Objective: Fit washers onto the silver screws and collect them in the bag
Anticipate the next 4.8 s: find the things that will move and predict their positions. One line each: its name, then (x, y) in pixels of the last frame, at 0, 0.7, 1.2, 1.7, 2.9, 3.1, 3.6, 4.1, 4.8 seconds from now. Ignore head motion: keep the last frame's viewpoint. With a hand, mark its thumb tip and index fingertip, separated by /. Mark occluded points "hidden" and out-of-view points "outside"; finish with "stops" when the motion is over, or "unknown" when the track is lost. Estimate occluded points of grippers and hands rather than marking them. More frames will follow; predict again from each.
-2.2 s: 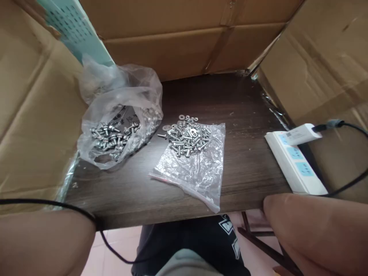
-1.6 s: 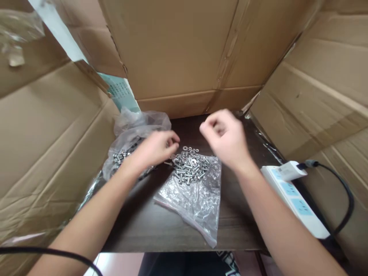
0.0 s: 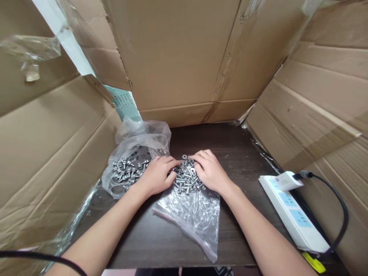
silver screw: hidden hidden (170, 167) (167, 159) (176, 166) (175, 166) (167, 150) (179, 157) (181, 161)
small silver washer: hidden hidden hidden hidden hidden hidden (175, 160) (185, 157) (184, 159)
left hand: (172, 170)/(181, 163) (168, 169)/(174, 166) (170, 170)/(169, 169) (166, 163)/(165, 159) (175, 171)/(173, 167) (174, 169)/(172, 166) (167, 155)/(165, 153) (177, 159)/(176, 156) (182, 165)/(179, 163)
right hand: (195, 162)/(187, 160) (188, 168)/(182, 166) (185, 165)/(181, 164) (177, 161)/(172, 161) (183, 160)/(178, 162) (183, 164)/(174, 163) (177, 160)/(176, 162) (186, 158)/(185, 156) (186, 161)/(182, 158)

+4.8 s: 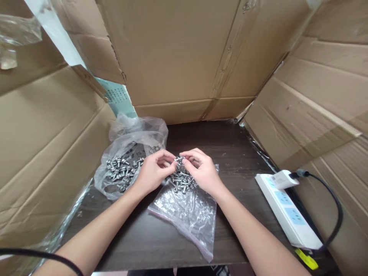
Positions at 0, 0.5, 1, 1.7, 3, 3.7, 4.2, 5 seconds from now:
right hand: (183, 159)/(179, 157) (183, 161)/(178, 157) (181, 162)/(179, 159) (181, 162)/(180, 156) (184, 165)/(179, 155) (186, 165)/(178, 154) (182, 162)/(179, 161) (183, 160)/(185, 169)

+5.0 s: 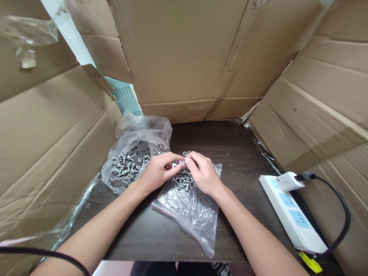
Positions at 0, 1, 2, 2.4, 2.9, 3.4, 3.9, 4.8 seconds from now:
right hand: (186, 158)/(188, 167) (187, 155)/(195, 172) (187, 160)/(188, 167) (186, 158)/(190, 171) (185, 161)/(187, 166) (184, 161)/(184, 164) (188, 159)/(187, 164) (185, 161)/(185, 160)

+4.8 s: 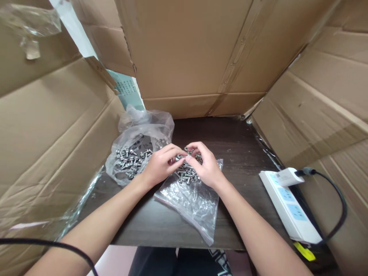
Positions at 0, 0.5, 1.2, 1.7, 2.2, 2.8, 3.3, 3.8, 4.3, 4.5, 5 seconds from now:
right hand: (187, 155)/(187, 155) (187, 154)/(186, 153) (185, 155)/(187, 160) (188, 152)/(187, 157) (187, 153)/(186, 157) (188, 152)/(186, 156) (187, 152)/(186, 157) (188, 151)/(191, 161) (188, 157)/(188, 151) (188, 152)/(187, 161) (192, 152)/(191, 165)

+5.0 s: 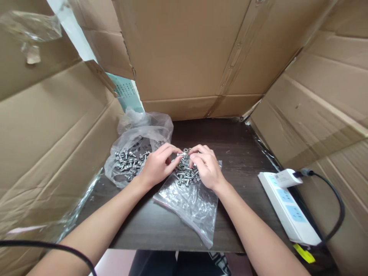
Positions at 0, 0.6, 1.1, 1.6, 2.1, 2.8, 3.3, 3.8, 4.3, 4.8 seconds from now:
right hand: (191, 154)/(190, 167) (188, 157)/(186, 155) (189, 157)/(187, 159) (188, 154)/(187, 161) (186, 157)/(185, 160) (184, 158)/(182, 153) stops

